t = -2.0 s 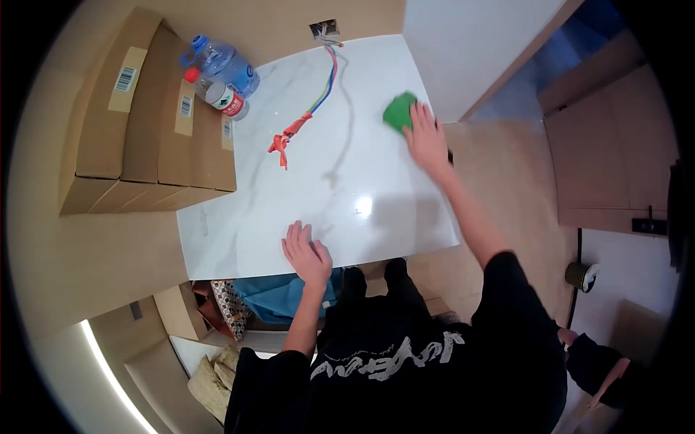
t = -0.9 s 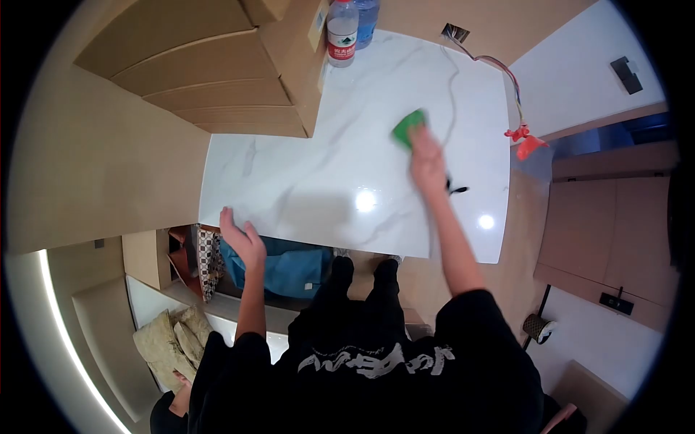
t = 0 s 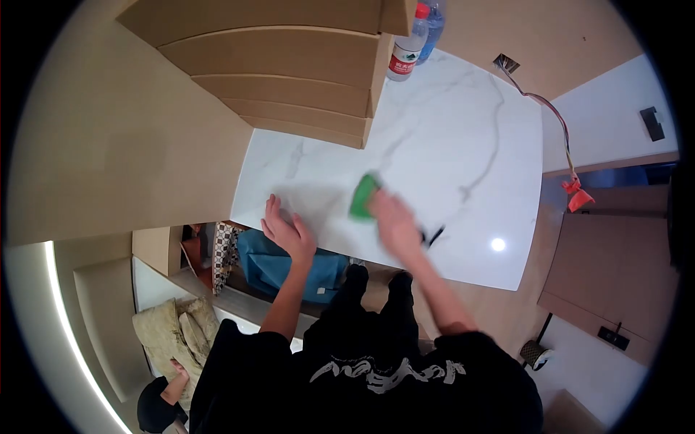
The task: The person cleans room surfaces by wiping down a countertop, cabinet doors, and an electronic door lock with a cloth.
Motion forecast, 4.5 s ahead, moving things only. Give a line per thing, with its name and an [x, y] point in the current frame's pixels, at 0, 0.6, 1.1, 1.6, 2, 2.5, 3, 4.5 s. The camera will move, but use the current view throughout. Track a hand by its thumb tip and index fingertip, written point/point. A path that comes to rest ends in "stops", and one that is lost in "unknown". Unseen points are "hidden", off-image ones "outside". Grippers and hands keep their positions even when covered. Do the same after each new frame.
green cleaning cloth with black trim: [366, 197] [374, 171] [252, 150] [333, 187] [490, 218] [494, 258] [506, 279] [541, 401]
left hand: [295, 215]/[276, 200] [296, 218]/[277, 201] [272, 235]/[253, 218] [281, 242]/[263, 227] [385, 252]/[391, 237] [445, 287]/[458, 277] [526, 297]/[535, 291] [563, 330]/[561, 328]
right hand: [387, 216]/[376, 202] [384, 192]/[380, 174] [270, 165]/[258, 151] [339, 211]/[333, 190] [478, 234]/[490, 219] [488, 271]/[495, 259] [506, 287]/[508, 279] [538, 406]/[542, 402]

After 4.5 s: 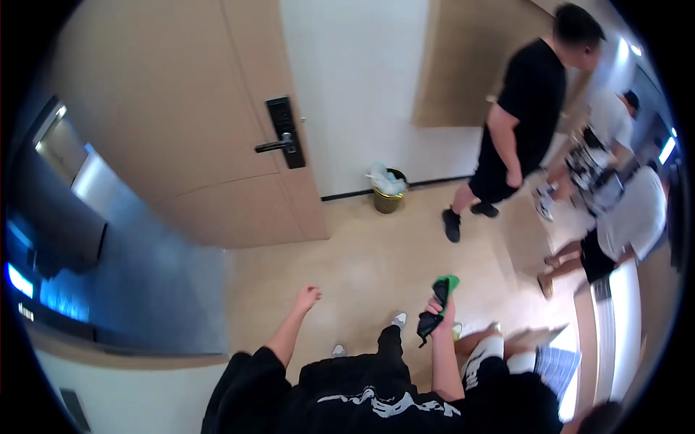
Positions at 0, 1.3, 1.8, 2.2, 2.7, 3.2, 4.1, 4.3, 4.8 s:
green cleaning cloth with black trim: [440, 297] [278, 20] [273, 108] [261, 111] [305, 132] [241, 150] [273, 148] [256, 151] [304, 144]
left hand: [316, 290]/[317, 290] [272, 144]/[263, 144] [259, 146]/[260, 149] [260, 146]/[262, 148] [270, 153]/[266, 154] [248, 145]/[245, 150] [282, 150]/[270, 139] [257, 147]/[247, 153] [302, 138]/[302, 141]
right hand: [451, 290]/[441, 294] [273, 31]/[279, 15] [283, 108]/[272, 108] [272, 113]/[261, 108] [306, 136]/[304, 127] [307, 87]/[303, 86] [300, 62]/[289, 74] [300, 64]/[291, 75] [296, 70]/[287, 78]

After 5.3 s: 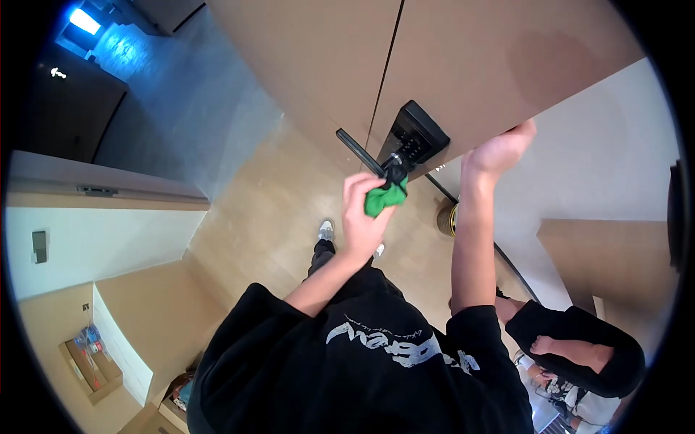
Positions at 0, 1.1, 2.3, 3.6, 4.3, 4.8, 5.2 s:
green cleaning cloth with black trim: [387, 192] [445, 237] [424, 177] [416, 158] [409, 168] [405, 173] [410, 161]
left hand: [391, 198]/[381, 182] [437, 251]/[444, 228] [365, 167]/[369, 156] [203, 275]/[204, 269] [350, 160]/[356, 131] [378, 163]/[356, 136] [398, 153]/[367, 145]
right hand: [522, 109]/[495, 103] [451, 236]/[437, 218] [418, 178]/[437, 183] [416, 159]/[434, 171] [407, 165]/[423, 174] [406, 166]/[412, 172] [413, 163]/[418, 170]

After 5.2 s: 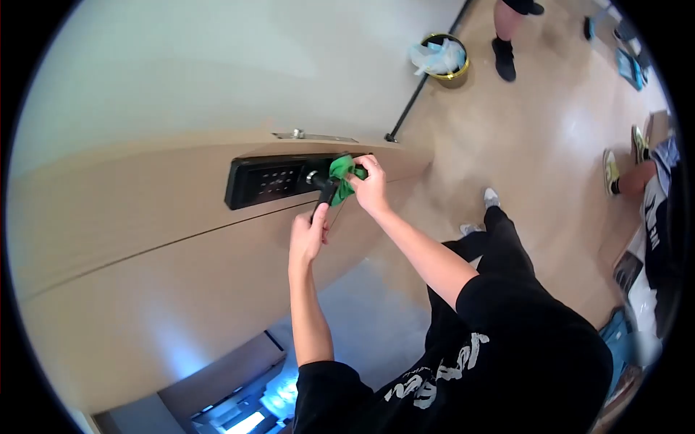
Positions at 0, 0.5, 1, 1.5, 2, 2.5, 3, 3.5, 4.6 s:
green cleaning cloth with black trim: [344, 177] [342, 173] [339, 189] [307, 201] [313, 200] [368, 161] [340, 184] [329, 200] [384, 205]
left hand: [325, 204]/[327, 230] [325, 204]/[322, 228] [314, 214]/[316, 214] [317, 234]/[311, 218] [318, 232]/[311, 219] [316, 219]/[312, 214] [310, 216]/[312, 213] [318, 225]/[308, 209] [330, 226]/[322, 213]
right hand: [346, 173]/[353, 166] [345, 176]/[347, 170] [339, 194]/[349, 187] [306, 213]/[310, 195] [316, 207]/[322, 184] [369, 159]/[374, 152] [340, 180]/[347, 171] [339, 181]/[322, 182] [389, 181]/[375, 176]

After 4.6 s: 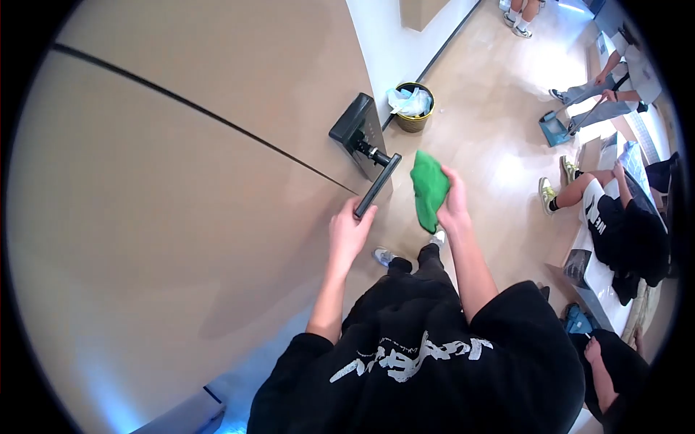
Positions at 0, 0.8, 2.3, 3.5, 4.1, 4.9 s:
green cleaning cloth with black trim: [429, 189] [391, 168] [309, 52] [360, 69] [336, 83] [333, 99]
left hand: [375, 209]/[357, 199] [377, 204]/[368, 214] [341, 114]/[337, 123] [329, 117]/[322, 124] [333, 85]/[327, 79] [317, 92]/[309, 84]
right hand: [440, 163]/[419, 163] [403, 147]/[382, 157] [301, 65]/[316, 54] [368, 67]/[372, 66] [333, 88]/[340, 86] [351, 89]/[338, 85]

